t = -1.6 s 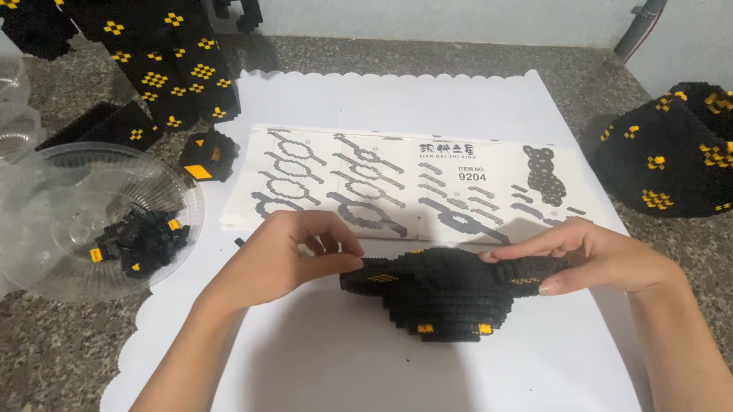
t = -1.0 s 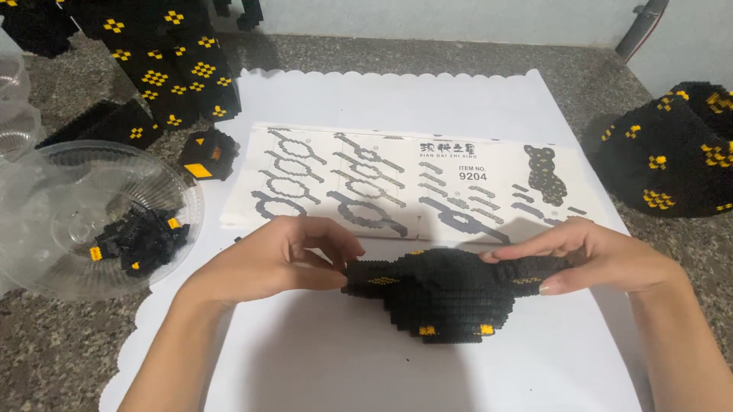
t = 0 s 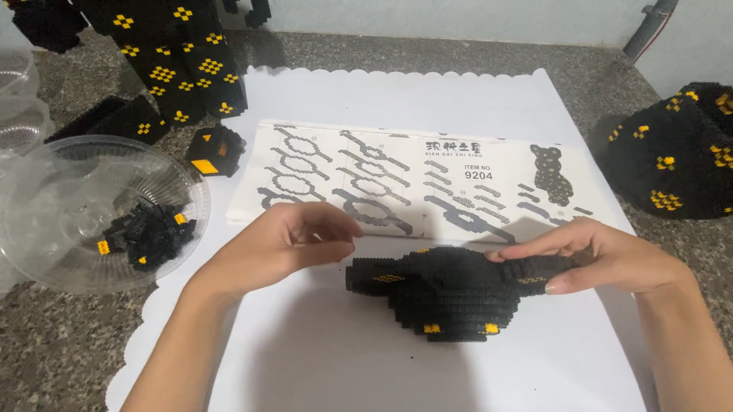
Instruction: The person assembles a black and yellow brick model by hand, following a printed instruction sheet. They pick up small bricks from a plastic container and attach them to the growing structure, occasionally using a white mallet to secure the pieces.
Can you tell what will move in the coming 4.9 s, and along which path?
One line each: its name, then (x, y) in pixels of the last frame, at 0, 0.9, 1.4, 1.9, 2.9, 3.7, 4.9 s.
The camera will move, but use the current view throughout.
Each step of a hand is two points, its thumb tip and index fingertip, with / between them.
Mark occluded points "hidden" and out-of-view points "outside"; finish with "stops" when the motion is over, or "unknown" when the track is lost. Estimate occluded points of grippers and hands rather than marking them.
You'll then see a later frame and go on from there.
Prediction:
small black brick: hidden hidden hidden hidden (240, 149) hidden (386, 256)
left hand: (349, 248)/(360, 242) (175, 198)/(184, 201) (133, 221)/(159, 201) (161, 222)/(179, 210) (246, 164)/(232, 142) (303, 193)/(288, 170) (379, 259)/(396, 251)
right hand: (547, 289)/(504, 255) (548, 290)/(505, 257) (557, 288)/(518, 257) (554, 285)/(518, 255) (546, 291)/(502, 256) (541, 287)/(497, 257) (405, 309)/(402, 243)

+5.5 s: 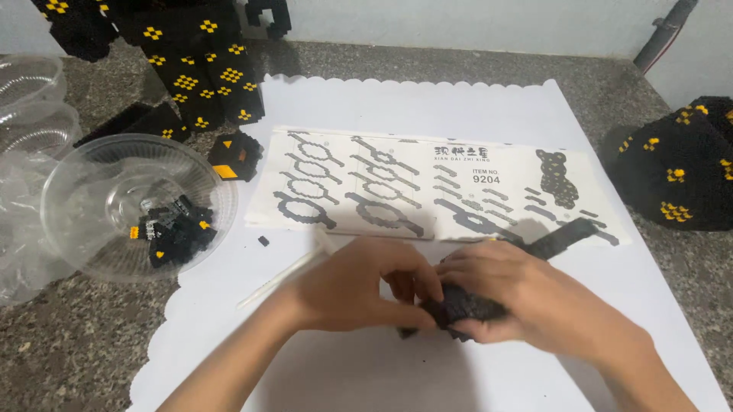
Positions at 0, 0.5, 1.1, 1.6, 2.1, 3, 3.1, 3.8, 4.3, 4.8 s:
black and yellow brick model section: (470, 292) (468, 257) (437, 250) (430, 247) (411, 244) (413, 264) stops
small black brick: (423, 284) (440, 300) (441, 312) hidden hidden (446, 306) (443, 305) (432, 309) stops
left hand: (429, 326)/(435, 301) (432, 313)/(436, 300) (449, 330)/(436, 314) (457, 344)/(439, 322) (461, 349)/(432, 316) (442, 265)/(432, 247) (425, 241)/(423, 231) (430, 263)/(427, 264) (433, 270)/(433, 270) (433, 269)/(431, 272)
right hand: (448, 326)/(435, 287) (456, 312)/(430, 268) (451, 304)/(434, 250) (442, 303)/(449, 208) (443, 294)/(424, 212) (454, 313)/(438, 306) (450, 314)/(437, 306) (443, 311)/(429, 310) (445, 311)/(434, 312) (444, 311)/(435, 315)

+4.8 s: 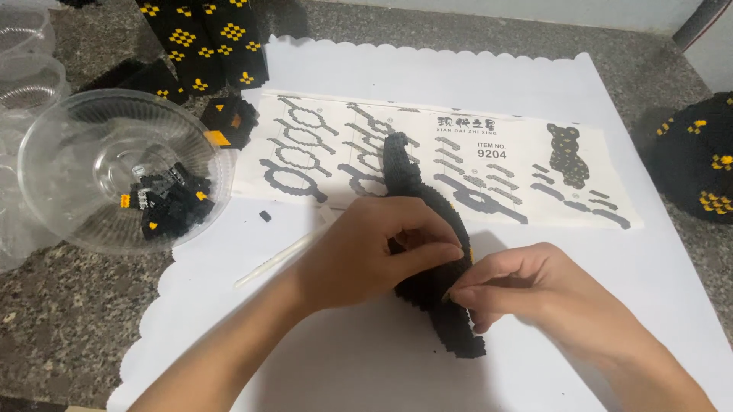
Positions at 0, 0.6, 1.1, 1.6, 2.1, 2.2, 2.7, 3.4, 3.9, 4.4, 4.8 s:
black and yellow brick model section: (428, 250) (424, 236) (422, 233) (421, 232) (418, 221) (408, 216) (385, 199) (377, 196) (374, 198) stops
left hand: (454, 253)/(452, 256) (467, 305)/(480, 301) (458, 310)/(477, 320) (453, 308)/(462, 313) (452, 308)/(474, 303) (460, 295)/(475, 288) (474, 236)/(488, 222) (467, 230)/(476, 228) (465, 230)/(473, 233) (459, 228)/(469, 240) (463, 228)/(474, 234)
right hand: (460, 299)/(449, 302) (467, 308)/(462, 308) (467, 301)/(464, 306) (472, 311)/(449, 302) (457, 359)/(449, 275) (469, 335)/(454, 255) (491, 259)/(482, 194) (494, 263)/(489, 205) (491, 261)/(483, 208) stops

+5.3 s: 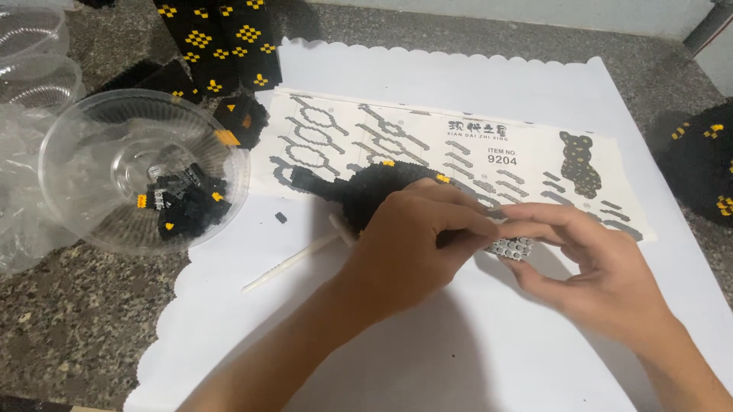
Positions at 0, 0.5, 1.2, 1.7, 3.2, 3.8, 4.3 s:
left hand: (490, 235)/(497, 240) (483, 235)/(498, 240) (462, 226)/(484, 246) (479, 221)/(503, 229) (478, 218)/(493, 243) (461, 225)/(491, 247) (491, 215)/(489, 240)
right hand: (514, 269)/(508, 212) (514, 268)/(509, 212) (509, 265)/(506, 204) (509, 264)/(510, 205) (511, 270)/(513, 200) (509, 270)/(512, 190) (509, 268)/(504, 194)

